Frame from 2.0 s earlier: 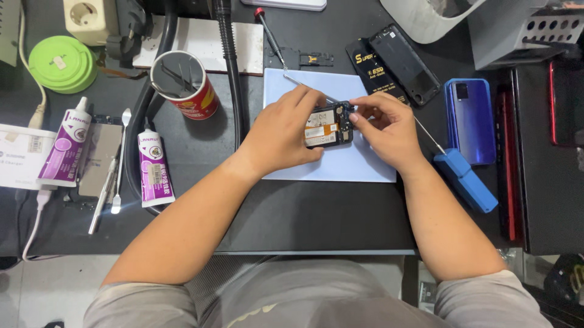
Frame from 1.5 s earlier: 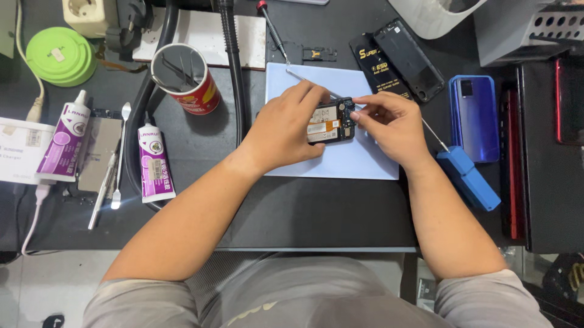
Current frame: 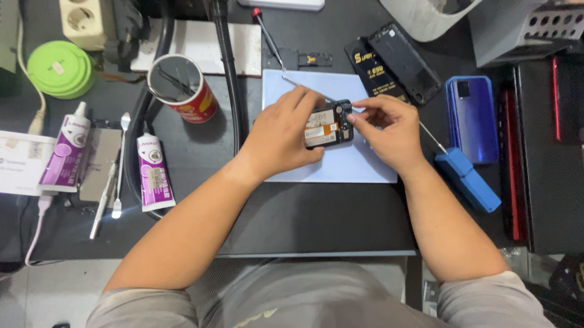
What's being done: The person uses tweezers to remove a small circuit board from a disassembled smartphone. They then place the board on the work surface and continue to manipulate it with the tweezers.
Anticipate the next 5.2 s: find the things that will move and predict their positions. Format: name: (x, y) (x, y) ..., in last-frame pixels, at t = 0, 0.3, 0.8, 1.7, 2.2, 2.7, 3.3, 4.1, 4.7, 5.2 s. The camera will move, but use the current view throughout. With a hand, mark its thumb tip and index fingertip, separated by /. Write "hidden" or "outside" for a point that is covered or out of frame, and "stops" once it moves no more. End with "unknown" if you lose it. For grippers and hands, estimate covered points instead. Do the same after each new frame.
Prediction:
right hand: (351, 119)/(354, 106) (350, 113)/(354, 107) (347, 115)/(354, 114) (345, 120)/(350, 119) stops

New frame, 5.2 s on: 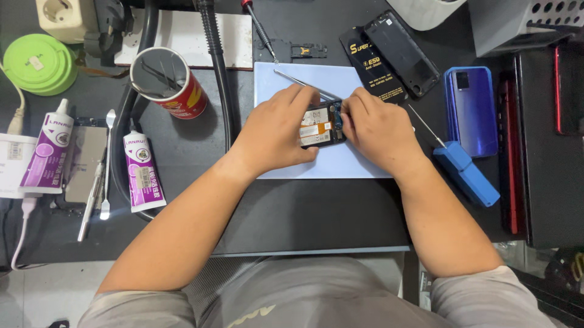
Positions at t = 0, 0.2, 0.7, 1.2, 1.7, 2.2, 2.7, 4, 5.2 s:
right hand: (343, 116)/(350, 111) (343, 117)/(350, 112) (345, 117)/(352, 114) (345, 123)/(353, 117) (346, 124)/(353, 118) (348, 129)/(355, 125) (351, 124)/(354, 122) (350, 115)/(355, 114) (355, 107)/(353, 101)

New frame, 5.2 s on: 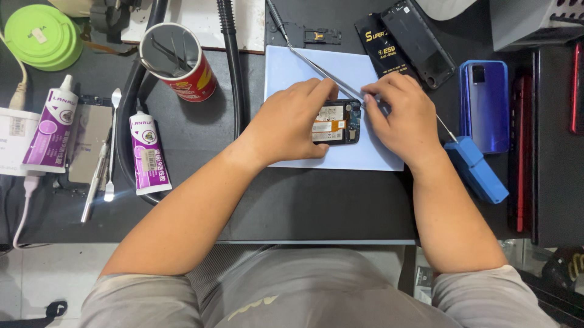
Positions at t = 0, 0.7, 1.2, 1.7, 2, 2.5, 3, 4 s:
long metal tweezers: (332, 77) (382, 41) (438, 57) (426, 62) (426, 71) (424, 59) (416, 59) (441, 51)
right hand: (366, 98)/(364, 91) (390, 79)/(389, 72) (384, 75)/(395, 61) (371, 90)/(378, 81) (370, 94)/(375, 86) (372, 90)/(379, 77) (372, 89)/(377, 77) (387, 90)/(403, 74)

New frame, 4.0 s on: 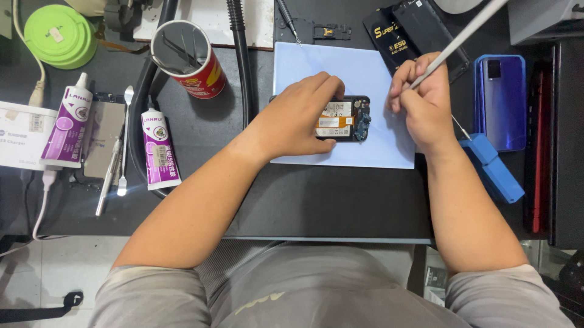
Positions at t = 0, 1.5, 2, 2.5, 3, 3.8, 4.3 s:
small blue circuit board: (362, 122) (359, 117) (360, 118) (358, 103) (339, 104) (321, 83) (322, 86)
long metal tweezers: (454, 46) (370, 88) (376, 93) (385, 108) (381, 118) (359, 79) (362, 83)
left hand: (331, 139)/(338, 98) (325, 138)/(336, 99) (324, 141)/(335, 98) (325, 140)/(337, 97) (337, 114)/(335, 104) (312, 84)/(313, 77) (314, 86)/(317, 80)
right hand: (397, 86)/(413, 70) (355, 135)/(369, 112) (361, 128)/(367, 107) (354, 103)/(382, 110) (346, 110)/(381, 118) (361, 89)/(357, 77) (358, 90)/(355, 77)

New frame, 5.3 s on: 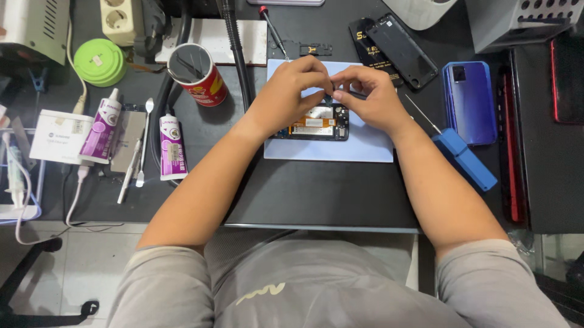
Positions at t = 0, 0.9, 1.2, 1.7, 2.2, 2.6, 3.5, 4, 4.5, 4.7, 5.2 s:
left hand: (324, 98)/(327, 92) (322, 101)/(321, 85) (319, 97)/(320, 80) (318, 92)/(319, 82) (319, 93)/(320, 84) (319, 95)/(323, 76) (321, 99)/(323, 85) (322, 103)/(323, 89) (328, 111)/(325, 95) (326, 96)/(327, 91) (319, 87)/(321, 94)
right hand: (326, 94)/(322, 74) (335, 100)/(340, 85) (337, 98)/(344, 85) (340, 95)/(346, 82) (341, 93)/(348, 82) (341, 94)/(347, 82) (341, 94)/(346, 81) (342, 93)/(346, 79) (344, 93)/(344, 79) (345, 91)/(345, 83) (337, 100)/(342, 85)

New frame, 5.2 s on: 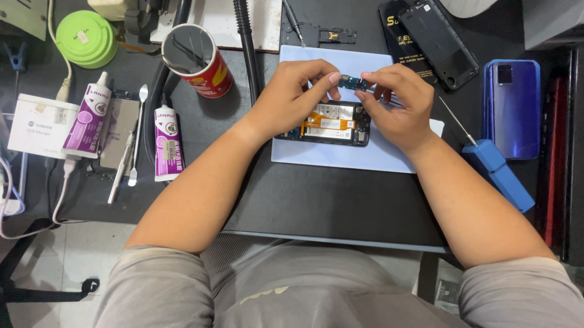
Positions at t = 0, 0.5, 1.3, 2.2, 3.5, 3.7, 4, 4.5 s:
left hand: (337, 77)/(339, 85) (337, 78)/(339, 87) (345, 89)/(345, 95) (343, 89)/(341, 89) (335, 94)/(332, 73) stops
right hand: (357, 92)/(364, 76) (362, 86)/(364, 70) (371, 83)/(368, 69) (364, 85)/(363, 70) (354, 93)/(356, 79) stops

